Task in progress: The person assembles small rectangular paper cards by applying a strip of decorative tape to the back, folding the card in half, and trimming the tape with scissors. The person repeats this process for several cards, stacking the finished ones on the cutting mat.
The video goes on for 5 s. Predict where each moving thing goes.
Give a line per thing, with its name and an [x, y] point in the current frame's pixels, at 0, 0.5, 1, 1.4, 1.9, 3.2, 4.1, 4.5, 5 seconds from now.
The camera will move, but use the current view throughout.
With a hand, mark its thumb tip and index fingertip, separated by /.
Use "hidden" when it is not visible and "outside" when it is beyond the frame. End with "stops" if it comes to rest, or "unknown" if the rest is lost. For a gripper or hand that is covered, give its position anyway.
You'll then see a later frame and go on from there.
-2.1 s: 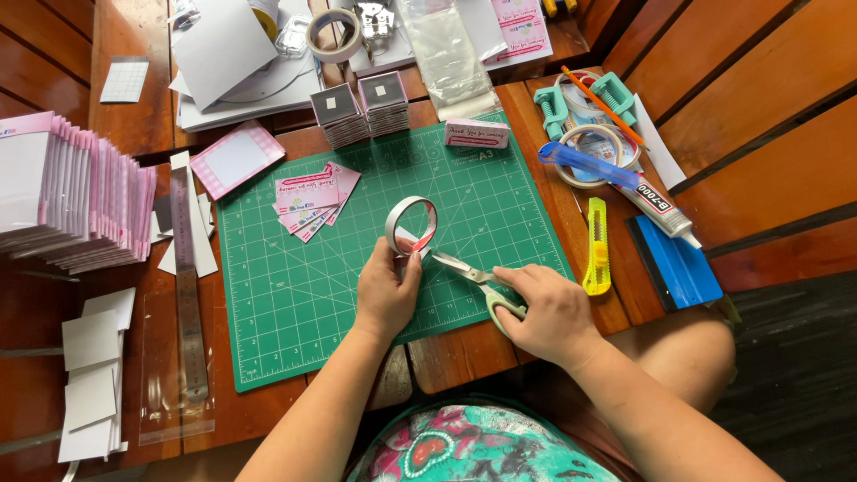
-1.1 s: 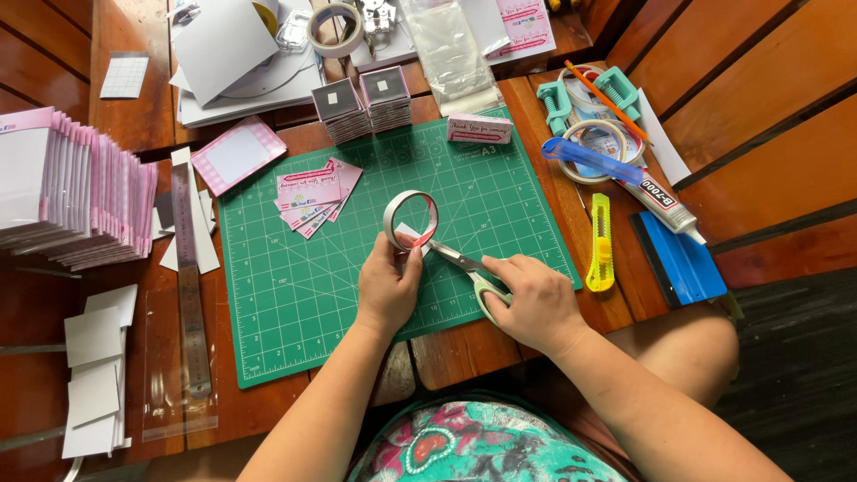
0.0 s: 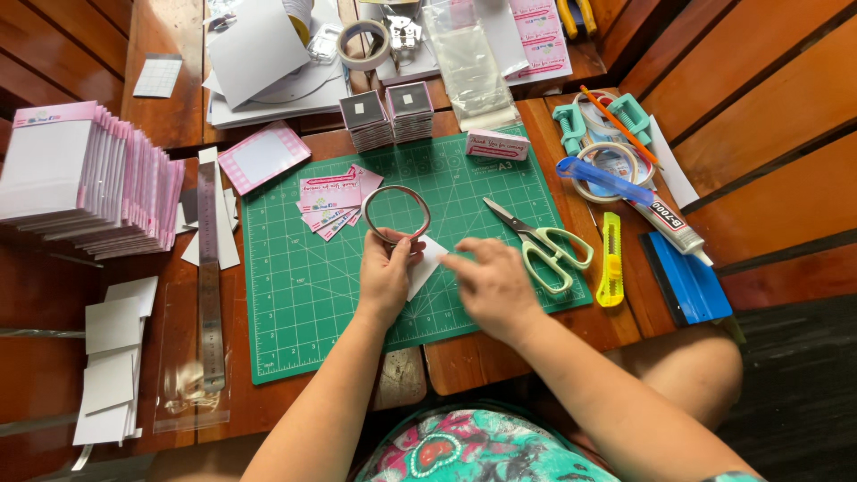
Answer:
thin white tape roll with red core: [396, 214] [390, 214] [377, 214] [378, 215] [306, 218] [433, 240] [457, 275] [467, 288] [455, 272]
pink thank-you card with white back: [423, 264] [423, 264] [423, 264] [417, 262] [417, 252] [395, 255] [395, 255] [403, 249] [391, 253]
left hand: [404, 239]/[402, 237] [398, 238]/[395, 236] [387, 237]/[385, 234] [387, 239]/[383, 237] [321, 243]/[321, 241] [412, 262]/[408, 245] [372, 244]/[375, 230] [390, 259]/[391, 255] [387, 259]/[388, 256]
right hand: [460, 278]/[440, 263] [447, 272]/[441, 252] [415, 292]/[425, 271] [413, 283]/[441, 249] [421, 229]/[394, 222] [425, 263]/[413, 255] [476, 254]/[478, 250] [422, 283]/[428, 281] [409, 261]/[413, 259]

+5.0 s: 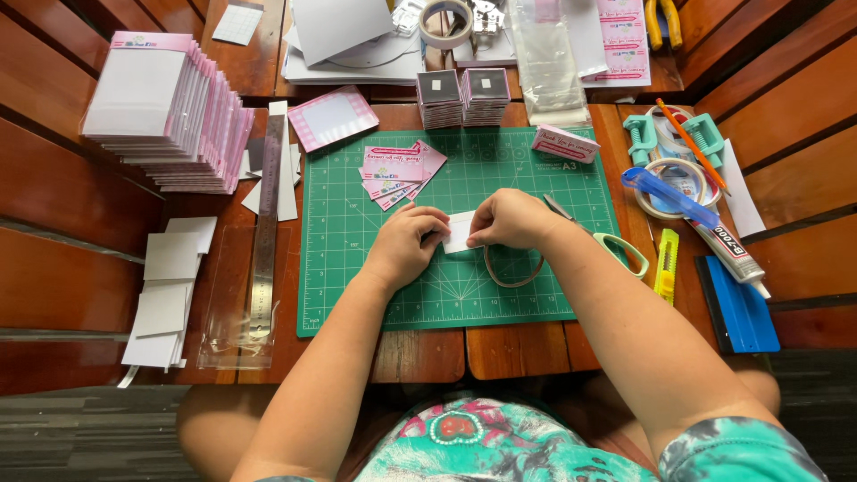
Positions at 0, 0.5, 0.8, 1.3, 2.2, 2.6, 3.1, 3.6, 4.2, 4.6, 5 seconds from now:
thin white tape roll with red core: [514, 262] [512, 261] [511, 260] [511, 259] [509, 258] [509, 259] [510, 259] [541, 251] hidden hidden hidden
left hand: [445, 239]/[446, 236] [438, 234]/[440, 234] [438, 235]/[439, 233] [441, 238]/[437, 234] [449, 254]/[437, 234] [449, 253]/[438, 233] [462, 248]/[440, 231] stops
right hand: [470, 244]/[473, 242] [467, 245]/[470, 242] [466, 243]/[469, 240] [465, 245]/[470, 241] [464, 245]/[469, 241] [465, 245]/[471, 242] [469, 232]/[474, 233] [493, 234]/[504, 235] [496, 236]/[513, 235] stops

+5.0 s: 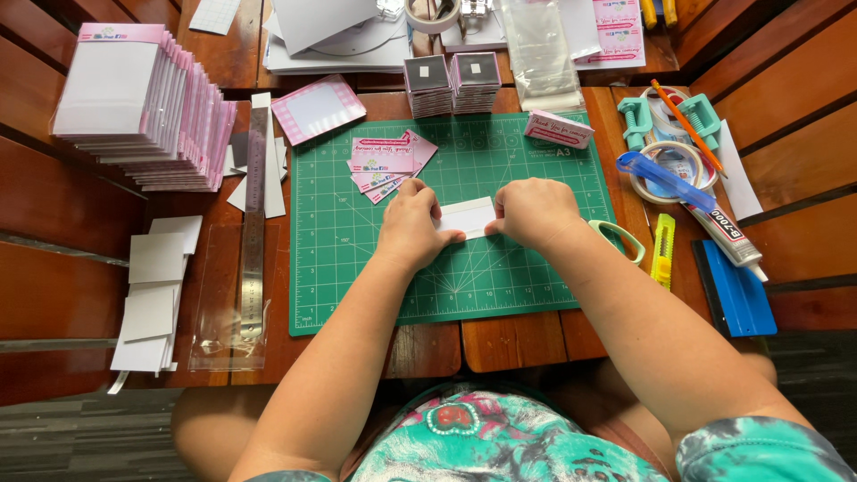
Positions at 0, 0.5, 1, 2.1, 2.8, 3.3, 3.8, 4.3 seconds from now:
thin white tape roll with red core: hidden [545, 247] [545, 246] hidden [479, 218] [491, 185] stops
scissors with pale green handles: [595, 225] [595, 225] [595, 225] [595, 225] [595, 225] [579, 223] [572, 226] [550, 251]
pink thank-you card with white back: [466, 218] [471, 215] [472, 214] [462, 221] [437, 220] [478, 207] [473, 207] [470, 208]
left hand: [459, 238]/[435, 220] [489, 228]/[447, 202] [499, 230]/[450, 201] [494, 261]/[499, 230] [490, 230]/[484, 212] [490, 220]/[480, 218] stops
right hand: [490, 226]/[506, 223] [497, 223]/[511, 224] [506, 217]/[511, 224] [504, 215]/[511, 219] [485, 211]/[483, 205] [585, 244]/[583, 215] [588, 257]/[585, 220] [561, 281]/[565, 249]

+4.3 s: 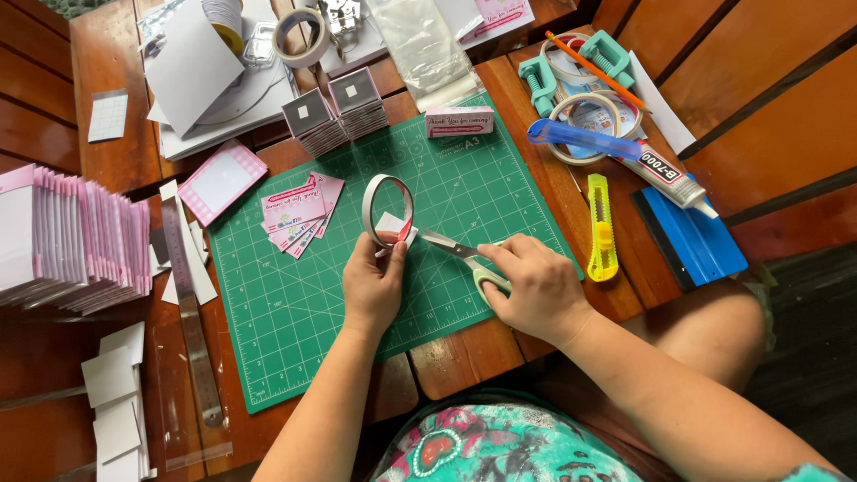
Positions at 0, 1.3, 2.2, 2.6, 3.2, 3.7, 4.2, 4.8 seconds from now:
thin white tape roll with red core: [388, 210] [390, 209] [347, 204] [337, 206] [274, 244] [282, 295] [267, 307] [267, 307]
scissors with pale green handles: [471, 256] [463, 254] [507, 201] stops
pink thank-you card with white back: [395, 229] [393, 229] [393, 245] [393, 245] [393, 245] [388, 248] [382, 248] [395, 261]
left hand: [401, 244]/[394, 243] [400, 243]/[395, 242] [366, 230]/[369, 230] [359, 231]/[361, 229] [295, 270]/[301, 268] [276, 325]/[257, 306] [372, 305]/[330, 234] [382, 319]/[360, 239]
right hand: [490, 284]/[479, 253] [480, 276]/[469, 248] [405, 278]/[398, 255] [411, 260]/[410, 234] [394, 248]/[398, 214] [388, 241]/[399, 222] [400, 250]/[390, 219] [410, 263]/[397, 235]

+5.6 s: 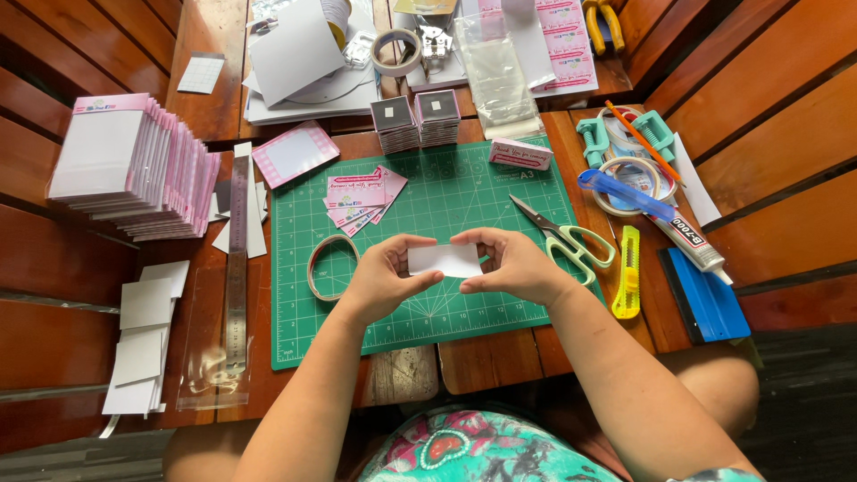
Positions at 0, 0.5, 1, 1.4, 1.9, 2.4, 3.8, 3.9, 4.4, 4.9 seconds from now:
pink thank-you card with white back: [445, 260] [449, 256] [447, 254] [446, 255] [453, 257] [452, 255] [452, 257] [452, 255] [461, 256] [454, 257]
left hand: [440, 280]/[435, 243] [436, 255]/[436, 244] [438, 259]/[437, 241] [436, 257]/[436, 244] [440, 258]/[440, 246] [442, 256]/[443, 246] [443, 259]/[446, 257] [443, 259]/[444, 256] [467, 260]/[441, 248] [443, 265]/[421, 251]
right hand: [458, 300]/[454, 245] [455, 259]/[456, 243] [454, 256]/[455, 240] [453, 257]/[452, 244] [461, 259]/[460, 245] [458, 254]/[456, 244] [451, 261]/[453, 254] [460, 260]/[463, 253] [477, 264]/[480, 254] [478, 265]/[481, 253]

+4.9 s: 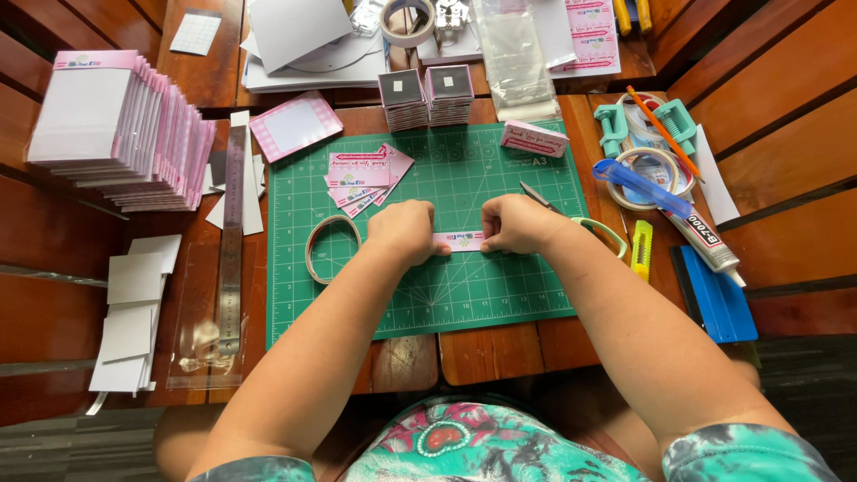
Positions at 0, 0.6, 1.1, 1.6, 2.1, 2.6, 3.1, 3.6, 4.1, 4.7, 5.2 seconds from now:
pink thank-you card with white back: [461, 242] [453, 242] [453, 244] [461, 247] [466, 238] [542, 131] [530, 134] stops
pink thank-you card with white back: [359, 170] [359, 170] [359, 170] [359, 170] [359, 170] [359, 170] [359, 170] [359, 170] [360, 165] [356, 155] [457, 247]
left hand: [449, 250]/[427, 235] [428, 254]/[434, 225] [432, 253]/[447, 239] [444, 258]/[442, 232] [428, 224]/[426, 209] [446, 268]/[443, 247] [442, 261]/[439, 242] [364, 182]/[365, 145] [369, 187]/[363, 153] [372, 157]/[363, 148] [450, 252]/[438, 240]
right hand: [485, 252]/[488, 240] [485, 251]/[478, 229] [489, 248]/[474, 237] [481, 246]/[485, 227] [488, 242]/[493, 220] [563, 124]/[571, 113] [533, 153]/[541, 136] [472, 257]/[470, 249] [469, 256]/[469, 254] [467, 256]/[469, 254] [460, 245]/[472, 241]

